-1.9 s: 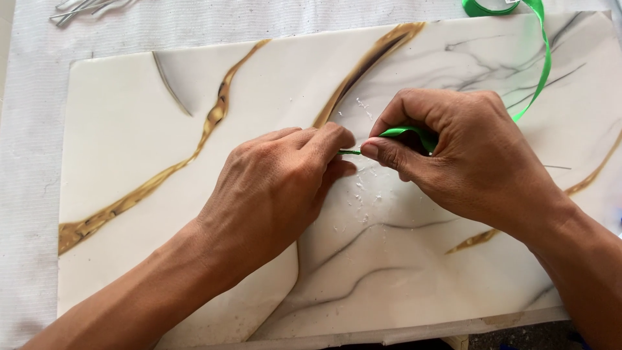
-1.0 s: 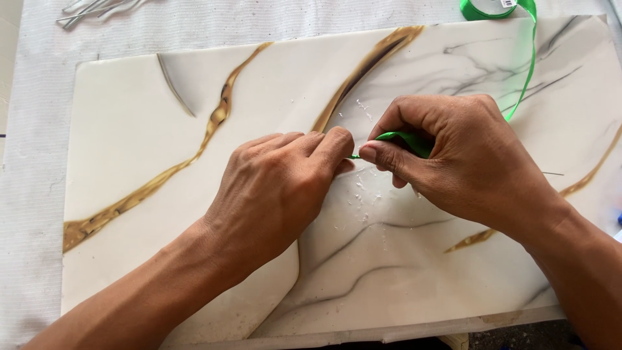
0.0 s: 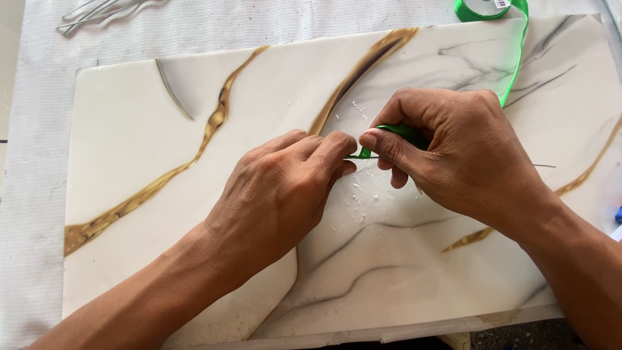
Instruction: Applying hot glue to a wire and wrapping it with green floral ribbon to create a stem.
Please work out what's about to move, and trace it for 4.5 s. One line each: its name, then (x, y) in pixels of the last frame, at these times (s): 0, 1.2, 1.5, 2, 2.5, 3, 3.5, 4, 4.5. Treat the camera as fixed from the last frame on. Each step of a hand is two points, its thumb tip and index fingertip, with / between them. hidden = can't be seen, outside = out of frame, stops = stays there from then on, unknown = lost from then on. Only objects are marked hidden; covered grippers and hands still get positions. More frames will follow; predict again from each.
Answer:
thin metal stem wire: (371, 157) (356, 161) (366, 162) (360, 165) (375, 163) (376, 159) (382, 168) (379, 161) (371, 164)
green ribbon: (403, 133) (403, 143) (408, 146) (408, 147) (416, 145) (417, 139) (421, 139) (419, 140) (413, 147)
left hand: (347, 160)/(335, 167) (348, 161)/(347, 163) (352, 160)/(341, 170) (338, 157)/(335, 171) (358, 161)/(339, 173) (346, 156)/(342, 168) (348, 155)/(347, 174) (358, 153)/(347, 163) (345, 151)/(342, 166)
right hand: (363, 138)/(378, 158) (357, 152)/(370, 156) (363, 149)/(377, 163) (360, 151)/(371, 166) (368, 146)/(377, 163) (366, 139)/(376, 155) (366, 140)/(385, 159) (366, 139)/(383, 154) (363, 152)/(375, 160)

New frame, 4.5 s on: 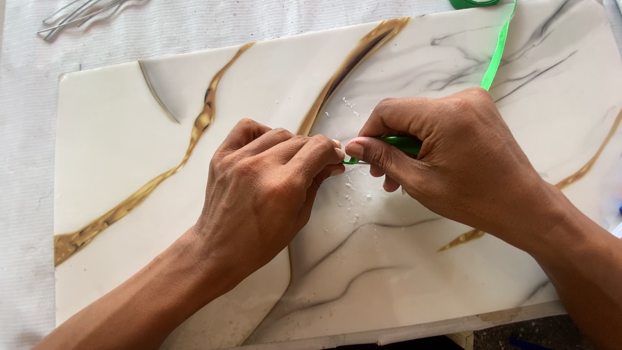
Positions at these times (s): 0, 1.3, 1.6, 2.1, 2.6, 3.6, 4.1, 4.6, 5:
thin metal stem wire: (360, 163) (358, 161) (358, 162) (366, 164) (365, 162) (372, 179) (371, 164) (372, 159) (360, 161)
left hand: (333, 150)/(330, 166) (330, 147)/(332, 167) (344, 161)/(337, 164) (336, 155)/(336, 170) (341, 149)/(349, 159) (356, 169)/(324, 180) (349, 157)/(324, 168) (345, 151)/(327, 165) (323, 147)/(319, 168)
right hand: (351, 151)/(365, 159) (351, 147)/(372, 163) (353, 149)/(373, 168) (352, 149)/(375, 167) (354, 145)/(380, 171) (367, 165)/(370, 160) (362, 134)/(375, 133) (361, 133)/(377, 130) (356, 146)/(376, 135)

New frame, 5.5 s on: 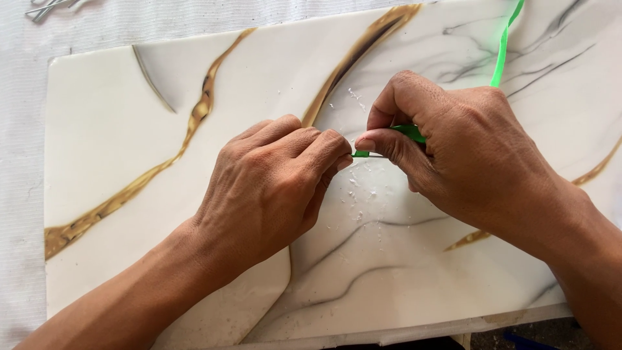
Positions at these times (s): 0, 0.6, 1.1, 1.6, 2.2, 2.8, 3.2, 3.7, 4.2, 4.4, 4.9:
thin metal stem wire: (374, 157) (360, 155) (365, 154) (352, 154) (382, 184) (385, 199) (383, 197) (381, 192) (376, 158) stops
green ribbon: (410, 132) (409, 134) (409, 131) (411, 132) (407, 136) (372, 148) (371, 160) (410, 149) (407, 131) (405, 132) (417, 136)
left hand: (344, 150)/(331, 164) (329, 141)/(331, 166) (347, 147)/(335, 161) (321, 141)/(331, 163) (365, 169)/(322, 174) (371, 180)/(328, 182) (371, 179)/(352, 163) (372, 174)/(336, 179) (353, 153)/(331, 166) (342, 146)/(336, 164) (351, 145)/(340, 162)
right hand: (362, 138)/(385, 129) (360, 145)/(384, 131) (362, 140)/(386, 133) (360, 145)/(390, 130) (361, 148)/(400, 139) (389, 122)/(374, 129) (384, 168)/(361, 155) (361, 170)/(371, 181) (363, 132)/(386, 135) (366, 134)/(388, 134) (371, 137)/(388, 144)

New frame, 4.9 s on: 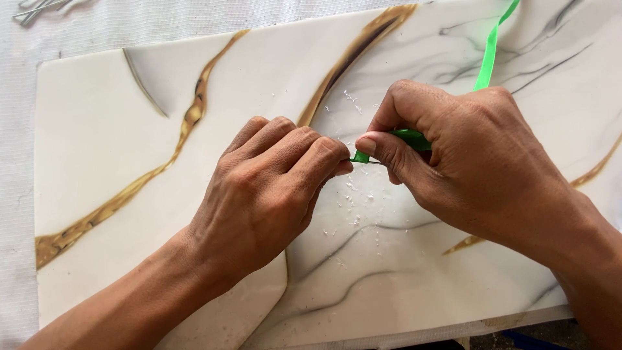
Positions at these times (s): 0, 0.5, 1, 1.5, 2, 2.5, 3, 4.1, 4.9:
thin metal stem wire: (373, 162) (352, 157) (372, 169) (376, 175) (379, 179) (374, 177) (381, 174) (377, 176) (385, 195)
green ribbon: (412, 139) (406, 143) (409, 143) (365, 163) (367, 164) (366, 165) (369, 164) (367, 173) (399, 139)
left hand: (345, 150)/(334, 167) (324, 150)/(328, 165) (339, 155)/(340, 164) (316, 152)/(333, 172) (337, 160)/(346, 166) (331, 152)/(331, 176) (335, 159)/(342, 171) (360, 171)/(333, 187) (374, 187)/(325, 200)
right hand: (365, 140)/(383, 147) (362, 149)/(383, 143) (365, 150)/(376, 156) (359, 138)/(391, 142) (360, 137)/(392, 141) (357, 139)/(389, 143) (358, 137)/(389, 143) (359, 151)/(392, 159) (352, 156)/(390, 150)

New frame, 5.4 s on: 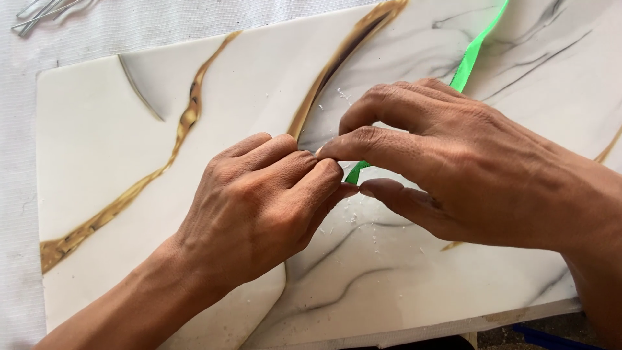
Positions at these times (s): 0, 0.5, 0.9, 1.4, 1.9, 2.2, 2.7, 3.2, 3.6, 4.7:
thin metal stem wire: (358, 187) (373, 191) (370, 190) (367, 188) (366, 192) (366, 194) (361, 176) (370, 170) (356, 171) (351, 171)
green ribbon: (358, 170) (417, 96) (382, 150) (364, 166) (411, 145) (358, 186) (393, 143) (412, 134) (403, 143) (403, 147)
left hand: (354, 171)/(314, 193) (361, 179)/(319, 197) (360, 178)/(319, 190) (356, 178)/(323, 185) (358, 179)/(331, 185) (360, 184)/(317, 201) (354, 169)/(317, 185) (347, 162)/(333, 174) (326, 155)/(325, 175) (325, 153)/(328, 173)
right hand: (358, 184)/(330, 149) (451, 73)/(421, 33) (410, 131)/(340, 105) (360, 163)/(338, 152) (363, 158)/(366, 169) (364, 159)/(388, 173) (357, 152)/(375, 154) (370, 145)/(383, 152) (366, 154)/(382, 161) (361, 161)/(381, 164)

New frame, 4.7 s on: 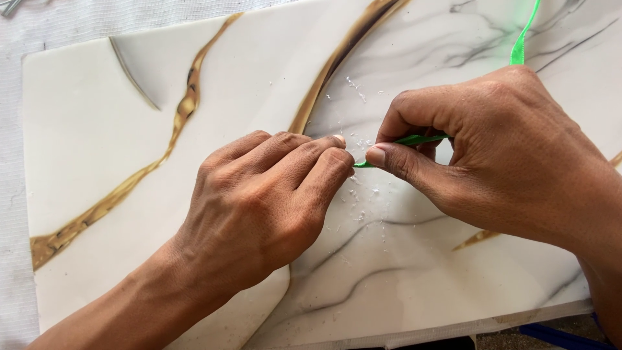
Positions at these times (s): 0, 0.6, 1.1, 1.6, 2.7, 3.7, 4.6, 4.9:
green ribbon: (418, 140) (429, 133) (429, 140) (436, 135) (433, 138) (445, 137) (434, 145) (435, 142)
left hand: (334, 146)/(337, 168) (329, 145)/(341, 160) (316, 146)/(332, 173) (339, 151)/(346, 156) (325, 142)/(333, 166) (349, 149)/(338, 172) (350, 161)/(327, 181) (348, 150)/(347, 170)
right hand: (372, 155)/(393, 158) (377, 144)/(399, 160) (379, 149)/(406, 166) (379, 144)/(402, 161) (376, 148)/(395, 162) (384, 143)/(398, 168) (375, 161)/(396, 172) (377, 159)/(401, 171)

